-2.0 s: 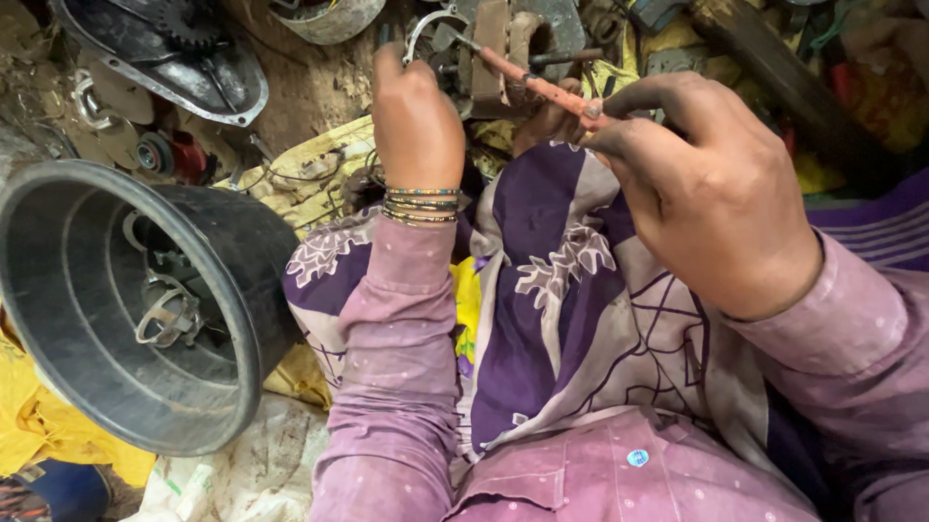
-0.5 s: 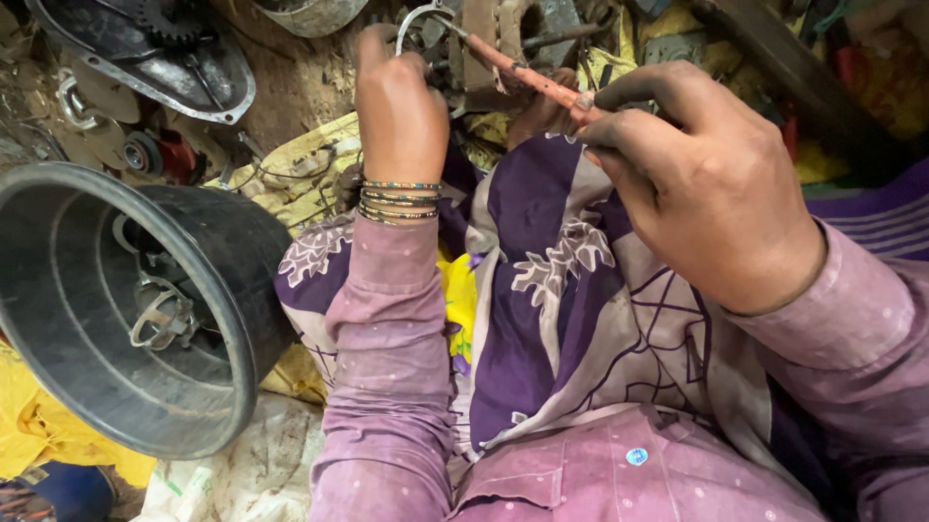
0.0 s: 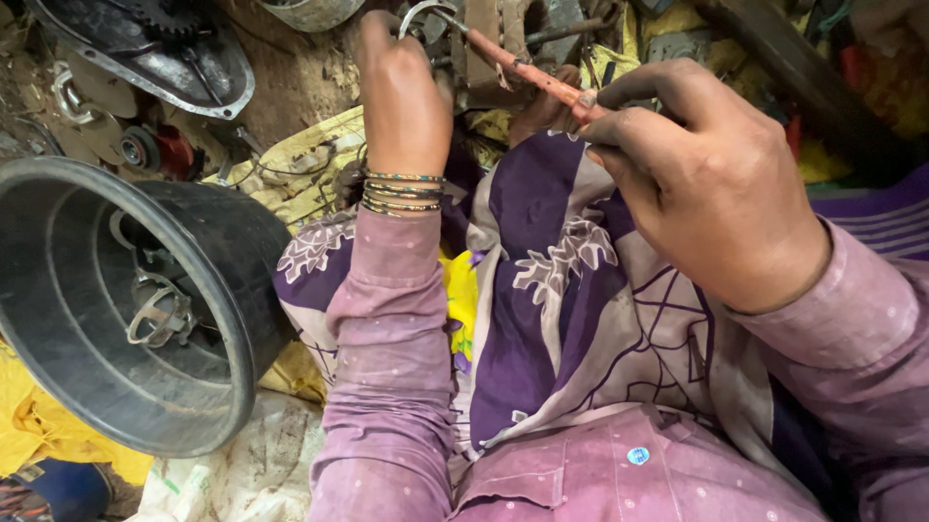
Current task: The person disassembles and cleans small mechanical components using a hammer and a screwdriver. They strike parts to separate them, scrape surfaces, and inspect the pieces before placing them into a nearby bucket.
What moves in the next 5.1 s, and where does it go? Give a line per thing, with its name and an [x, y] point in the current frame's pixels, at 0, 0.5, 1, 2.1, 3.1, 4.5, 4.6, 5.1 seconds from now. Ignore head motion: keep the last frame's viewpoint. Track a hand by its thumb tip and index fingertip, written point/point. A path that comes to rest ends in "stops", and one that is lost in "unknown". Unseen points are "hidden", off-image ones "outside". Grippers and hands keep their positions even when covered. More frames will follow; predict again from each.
red-handled screwdriver: [585, 104] [589, 105] [588, 109] [586, 107] [611, 82] [547, 145] [541, 144] [579, 113]
round silver motor end bracket: [425, 29] [424, 30] [427, 31] [429, 31] [437, 67] [429, 38] [426, 37] [424, 51]
left hand: [423, 72]/[416, 62] [422, 89]/[422, 64] [421, 84]/[419, 62] [447, 86]/[424, 76] [426, 8]/[408, 46] [411, 4]/outside [399, 0]/outside outside/[403, 2]
right hand: [600, 154]/[596, 124] [600, 159]/[598, 123] [602, 162]/[600, 126] [602, 163]/[602, 124] [637, 123]/[639, 89] [551, 180]/[553, 143] [547, 187]/[546, 154] [583, 146]/[589, 112]

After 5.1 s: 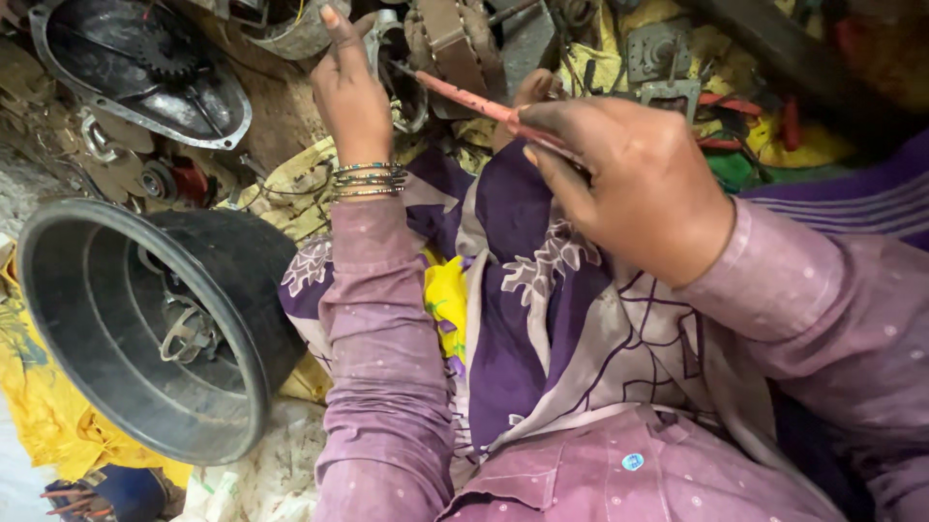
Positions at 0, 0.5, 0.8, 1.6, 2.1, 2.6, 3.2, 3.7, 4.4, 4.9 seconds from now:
red-handled screwdriver: [520, 119] [510, 114] [505, 110] [493, 105] [466, 113] [499, 125] [509, 109] [500, 126] [522, 104] [521, 108]
left hand: [329, 18]/[370, 22] [327, 22]/[373, 25] [330, 22]/[374, 22] [329, 20]/[371, 11] [333, 20]/[379, 14] [325, 24]/[372, 10] [325, 24]/[373, 17] [351, 26]/[363, 34] [349, 39]/[376, 48] [348, 37]/[375, 52]
right hand: [529, 151]/[528, 118] [529, 144]/[529, 107] [522, 129]/[522, 93] [488, 141]/[506, 78] [479, 150]/[480, 109] [510, 170]/[524, 124] [523, 147]/[539, 110] [509, 164]/[523, 126] [533, 130]/[541, 93] [531, 131]/[537, 100]

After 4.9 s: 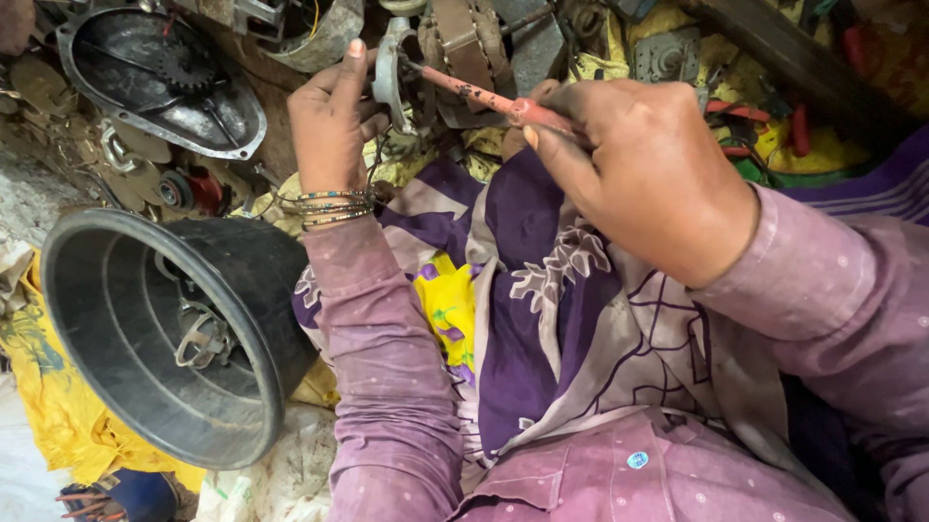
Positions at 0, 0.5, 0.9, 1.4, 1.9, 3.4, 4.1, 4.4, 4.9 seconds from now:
red-handled screwdriver: [524, 110] [524, 114] [526, 112] [518, 116] [491, 123] [501, 132] [540, 57] stops
left hand: [353, 48]/[380, 60] [354, 49]/[380, 61] [355, 48]/[383, 62] [353, 54]/[379, 65] [350, 56]/[375, 68] [359, 55]/[372, 49] [337, 62]/[358, 64] [346, 73]/[308, 44] [397, 126]/[285, 37]
right hand: [534, 133]/[540, 102] [531, 139]/[535, 112] [537, 142]/[544, 110] [509, 152]/[543, 85] [503, 163]/[508, 133] [513, 180]/[518, 140] [594, 95]/[581, 84] [602, 99]/[589, 86] [605, 101]/[588, 82]

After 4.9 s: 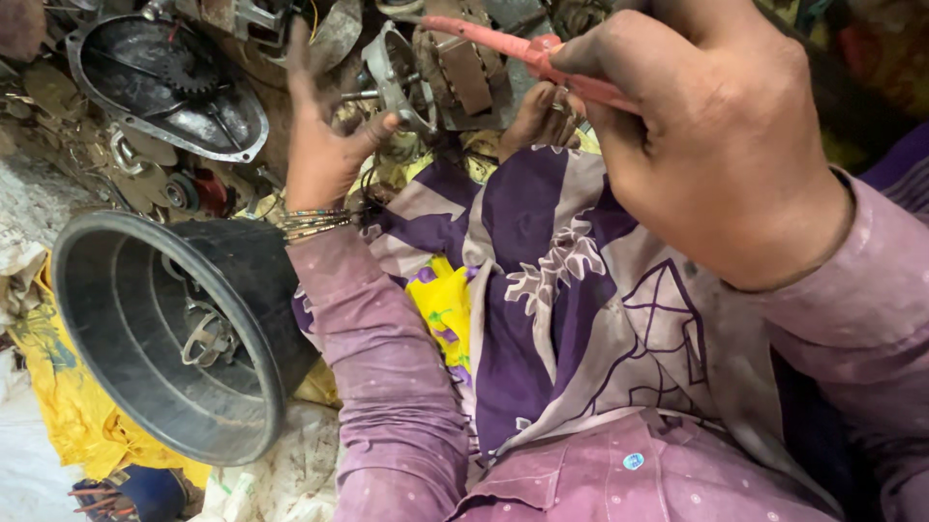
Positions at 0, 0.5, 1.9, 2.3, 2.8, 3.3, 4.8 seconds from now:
red-handled screwdriver: [543, 55] [548, 67] [503, 88] [503, 86] [511, 104] [507, 95] [490, 99]
left hand: [400, 123]/[292, 35] [361, 55]/[352, 39] [323, 40]/[376, 19] [318, 41]/[377, 18] [322, 41]/[380, 17] [333, 44]/[374, 22] [370, 35]/[391, 18]
right hand: [603, 96]/[585, 76] [594, 96]/[597, 79] [533, 100]/[549, 81] [532, 105]/[535, 85] [515, 141]/[532, 89] [512, 107]/[539, 82] [534, 134]/[539, 93]

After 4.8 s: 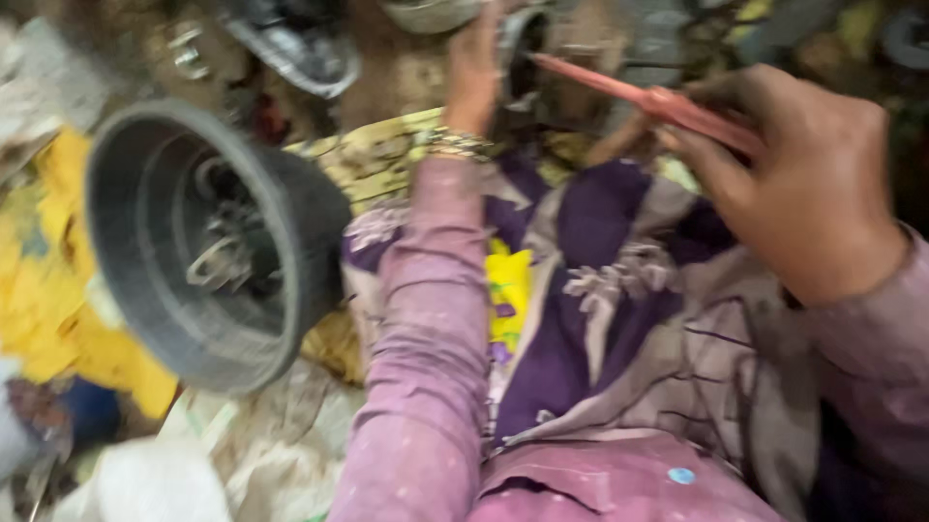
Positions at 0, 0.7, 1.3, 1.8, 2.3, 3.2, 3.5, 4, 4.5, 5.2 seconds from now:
red-handled screwdriver: [658, 103] [656, 75] [833, 44] [867, 45] [892, 46] hidden hidden hidden hidden hidden
round silver motor end bracket: [520, 58] [566, 24] [533, 54] [539, 59] [539, 66] [708, 77] [718, 65] [691, 53] [688, 58] [526, 12]
rusty motor core with shaft: [588, 58] [588, 58] [588, 58] [588, 58] [588, 58] [690, 103] [693, 88] [679, 74] [688, 76] [627, 19]
left hand: [506, 16]/[524, 10] outside [532, 57]/[521, 24] [537, 90]/[504, 23] [488, 39]/[460, 30] [719, 163]/[704, 4] [701, 163]/outside [698, 148]/outside [714, 135]/outside [637, 52]/outside
right hand: [687, 148]/[711, 112] [677, 111]/[670, 96] [896, 82]/[904, 71] outside [896, 90]/[916, 91] [706, 133]/outside [694, 113]/outside [692, 124]/outside [682, 116]/outside [719, 60]/outside

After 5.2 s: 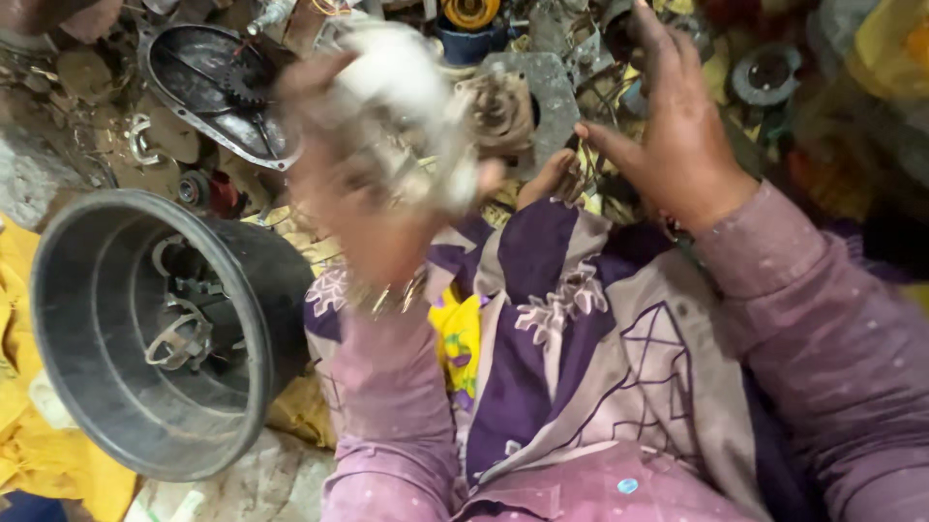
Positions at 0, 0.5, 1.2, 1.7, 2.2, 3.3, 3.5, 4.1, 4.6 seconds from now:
round silver motor end bracket: [399, 116] [418, 115] [550, 166] [556, 174] [558, 170] [206, 181] [67, 353] hidden hidden
left hand: [497, 141]/[392, 65] [332, 125]/[459, 107] [488, 144]/[551, 127] [513, 145]/[580, 151] [513, 137]/[576, 147] [214, 172]/[350, 103] [132, 223]/[208, 67] [515, 130]/[477, 38] [521, 135]/[460, 33]
right hand: [584, 135]/[646, 11] [587, 142]/[630, 26] [544, 172]/[559, 157] [558, 172]/[558, 153] [560, 170]/[559, 148] [656, 67]/[722, 2] [639, 75]/[700, 11] [597, 106]/[641, 37] [588, 120]/[621, 55]

